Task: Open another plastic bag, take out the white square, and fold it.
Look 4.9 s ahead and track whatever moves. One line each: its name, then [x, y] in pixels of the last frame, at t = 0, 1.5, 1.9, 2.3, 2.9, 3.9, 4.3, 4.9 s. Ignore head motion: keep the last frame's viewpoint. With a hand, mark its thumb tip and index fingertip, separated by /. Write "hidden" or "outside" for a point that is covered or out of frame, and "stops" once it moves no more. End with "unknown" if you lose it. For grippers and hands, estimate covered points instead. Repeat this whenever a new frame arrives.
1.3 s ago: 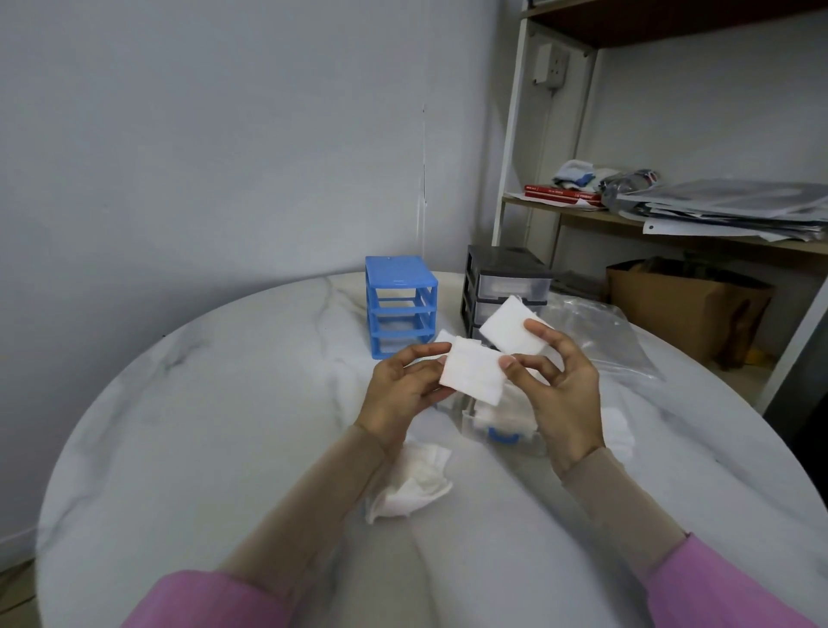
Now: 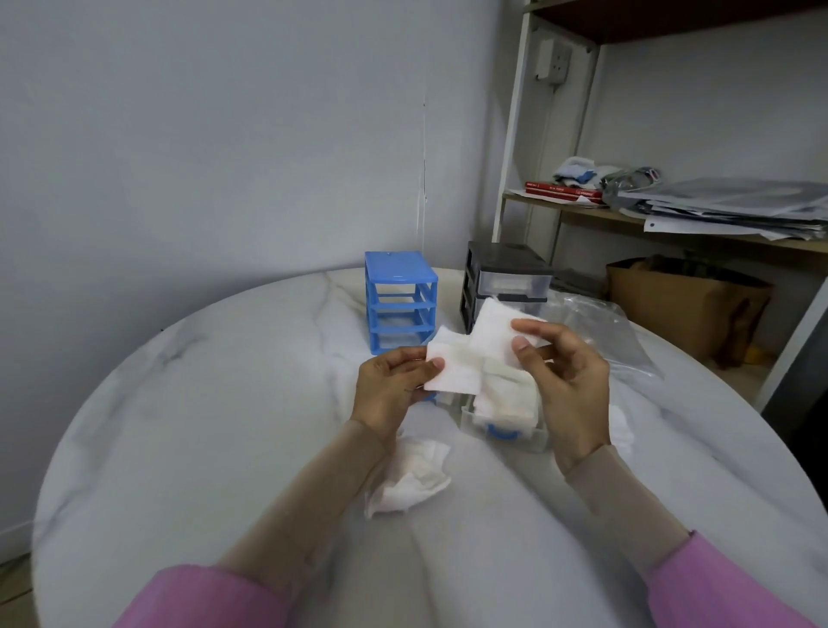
small stack of white cotton squares: [481, 347] [491, 359] [508, 355] [590, 359] [591, 380] [584, 400] stops
left hand: [442, 361]/[438, 350] [476, 351]/[476, 335] [499, 343]/[494, 328] [542, 353]/[548, 337] [568, 388]/[579, 373] [577, 411]/[571, 391] [582, 399]/[572, 370] [416, 402]/[432, 397]
right hand: [510, 340]/[512, 323] [502, 355]/[529, 337] [521, 354]/[534, 344] [606, 353]/[621, 345] [610, 371]/[614, 362] [591, 382]/[582, 392] [596, 376]/[582, 377] [466, 418]/[447, 402]

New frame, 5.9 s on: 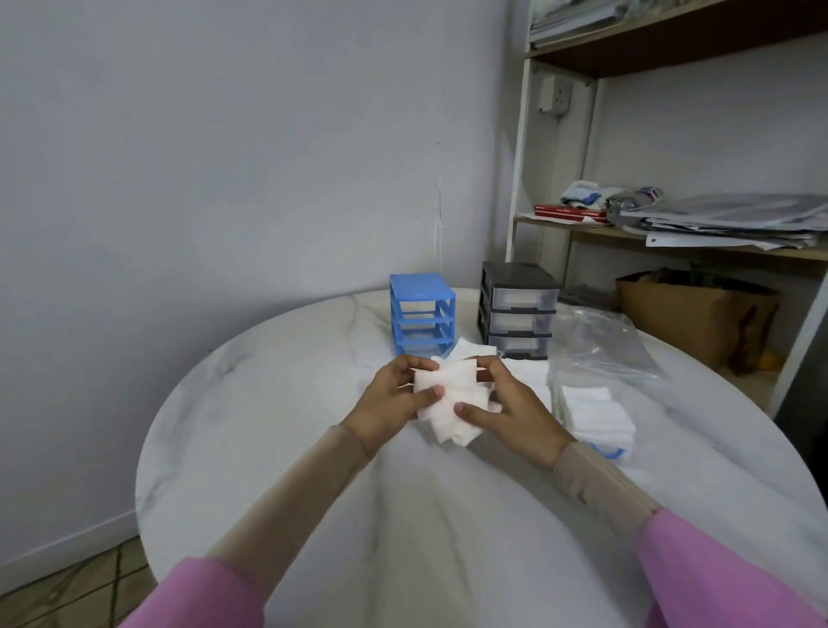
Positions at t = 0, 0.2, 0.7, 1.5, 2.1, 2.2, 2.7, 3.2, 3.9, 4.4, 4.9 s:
larger bunch of white cotton squares: [453, 399] [461, 385] [473, 374] [486, 370] [486, 367] [486, 366] [472, 378] [474, 370] [487, 377] [487, 380] [483, 372]
left hand: [443, 387]/[439, 370] [445, 374]/[446, 361] [452, 354]/[450, 339] [464, 365]/[480, 352] [456, 363]/[461, 354] [438, 358]/[434, 349] [459, 358]/[471, 355] [446, 347]/[457, 344] [458, 357]/[468, 364] [467, 366]/[461, 378] [449, 361]/[453, 366]
right hand: [453, 402]/[457, 366] [453, 388]/[461, 367] [471, 379]/[469, 365] [489, 375]/[481, 363] [498, 374]/[486, 358] [498, 373]/[487, 354] [475, 385]/[468, 370] [488, 373]/[478, 372] [482, 365]/[491, 360] [488, 366]/[497, 369] [495, 356]/[508, 349]

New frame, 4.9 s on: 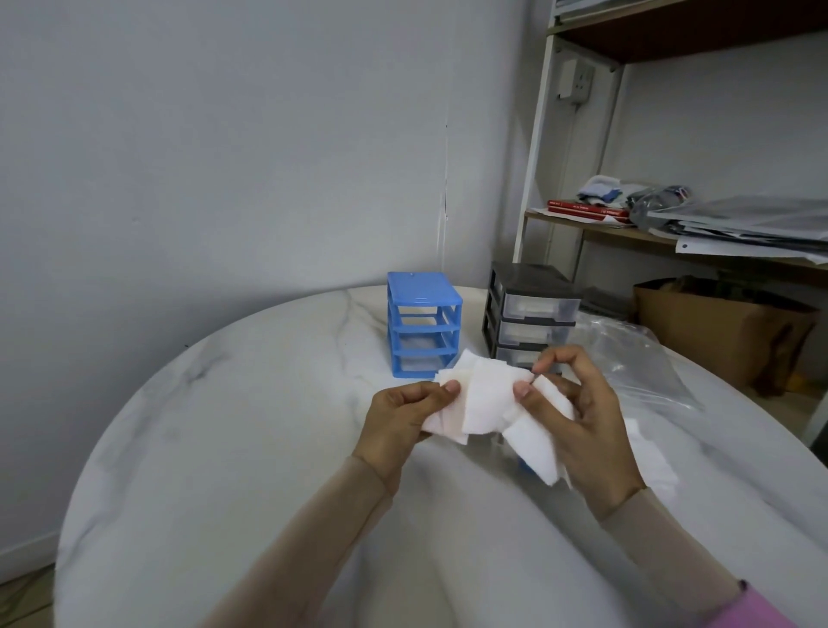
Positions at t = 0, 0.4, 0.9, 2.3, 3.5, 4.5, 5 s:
larger bunch of white cotton squares: [502, 413] [497, 424] [499, 425] [507, 422] [517, 430] [497, 425] [501, 443]
left hand: [455, 384]/[460, 391] [463, 388]/[476, 396] [473, 376]/[489, 398] [460, 401]/[481, 380] [527, 418]/[519, 440] [450, 372]/[449, 408] [488, 398]/[478, 427]
right hand: [513, 384]/[530, 379] [494, 405]/[495, 398] [500, 405]/[495, 395] [501, 397]/[511, 385] [537, 365]/[520, 395] [491, 412]/[489, 385] [484, 414]/[491, 415]

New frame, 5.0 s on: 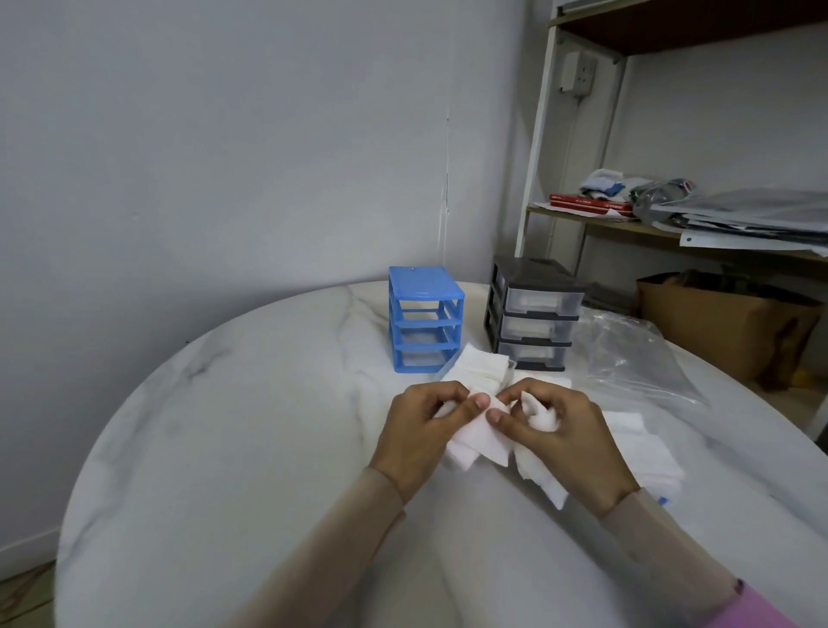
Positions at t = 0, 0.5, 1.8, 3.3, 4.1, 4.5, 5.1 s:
larger bunch of white cotton squares: [505, 438] [506, 415] [510, 423] [511, 405] [513, 415] [504, 413] [518, 429]
left hand: [491, 393]/[481, 421] [455, 399]/[455, 344] [465, 394]/[487, 394] [461, 401]/[479, 381] [467, 375]/[481, 362] [445, 388]/[433, 391] [490, 405]/[497, 402]
right hand: [486, 408]/[494, 409] [504, 388]/[515, 399] [489, 402]/[517, 362] [515, 377]/[522, 392] [503, 389]/[520, 406] [503, 385]/[518, 370] [493, 397]/[512, 389]

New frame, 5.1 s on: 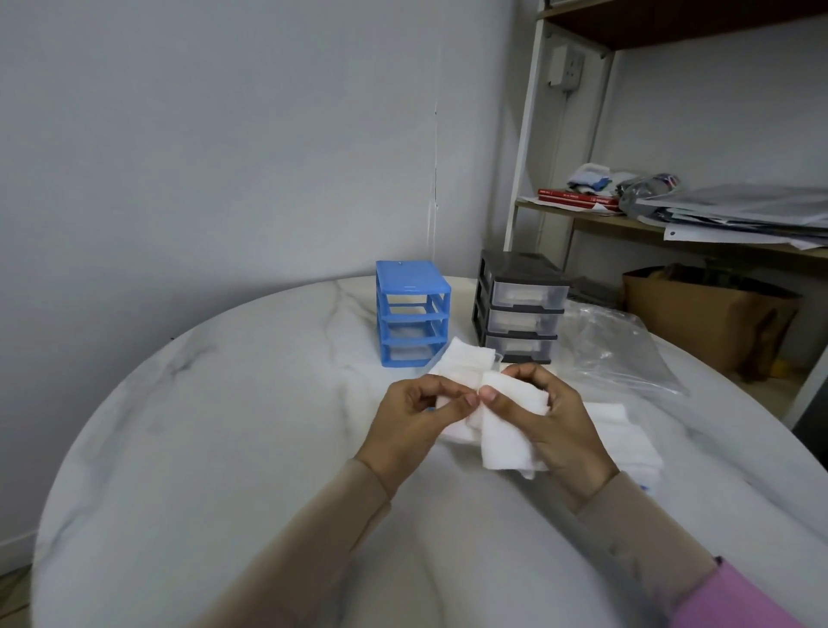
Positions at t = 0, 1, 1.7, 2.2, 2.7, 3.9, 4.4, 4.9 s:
larger bunch of white cotton squares: [502, 421] [477, 402] [474, 398] [477, 404] [470, 398] [472, 419] [470, 408] [546, 357]
left hand: [475, 398]/[481, 394] [446, 363]/[459, 365] [450, 381]/[466, 377] [452, 370]/[474, 373] [456, 377]/[468, 383] [457, 372]/[477, 364] [466, 376]/[473, 358] [534, 344]/[530, 316]
right hand: [477, 389]/[496, 381] [474, 397]/[507, 382] [486, 383]/[497, 387] [482, 382]/[507, 403] [483, 385]/[492, 387] [478, 395]/[500, 392] [477, 392]/[495, 377] [551, 353]/[562, 336]

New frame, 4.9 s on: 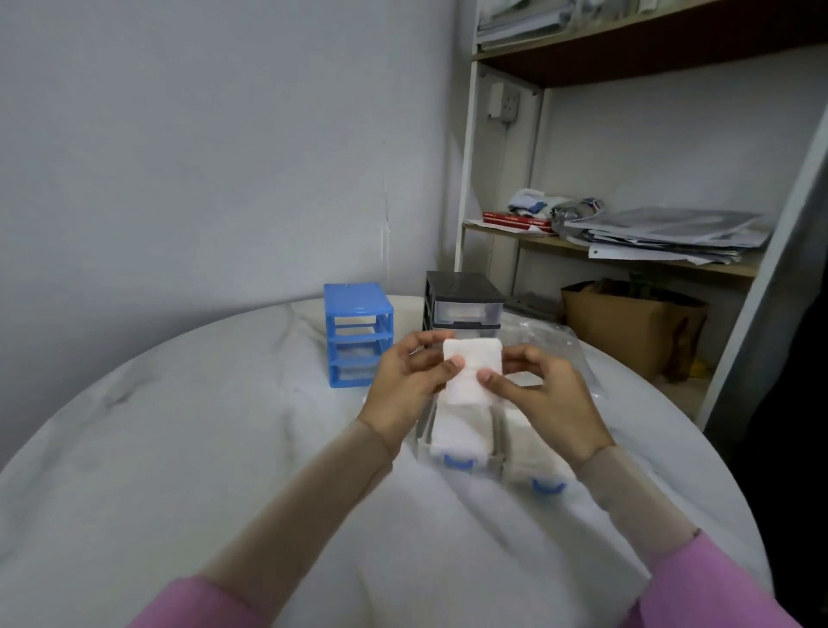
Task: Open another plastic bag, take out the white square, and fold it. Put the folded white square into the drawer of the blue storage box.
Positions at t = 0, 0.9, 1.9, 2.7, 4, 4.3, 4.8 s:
larger bunch of white cotton squares: [472, 370] [539, 412] [545, 414] [552, 425] [524, 409] [521, 406] [473, 411]
clear drawer with blue handle: [400, 386] [400, 386] [400, 386] [400, 386] [400, 386] [392, 401] [334, 417]
clear drawer with blue handle: [462, 435] [462, 435] [462, 435] [462, 435] [462, 435] [471, 434] [419, 449]
clear drawer with blue handle: [536, 460] [536, 460] [536, 460] [536, 460] [536, 460] [541, 456] [498, 460]
left hand: [461, 359]/[458, 333] [527, 403]/[539, 379] [517, 397]/[544, 381] [542, 398]/[535, 389] [473, 384]/[470, 359] [475, 401]/[476, 374] [426, 412]/[427, 380]
right hand: [477, 366]/[488, 351] [523, 397]/[517, 393] [584, 386]/[560, 345] [556, 410]/[567, 393] [514, 403]/[528, 370] [507, 412]/[513, 383] [460, 417]/[465, 384]

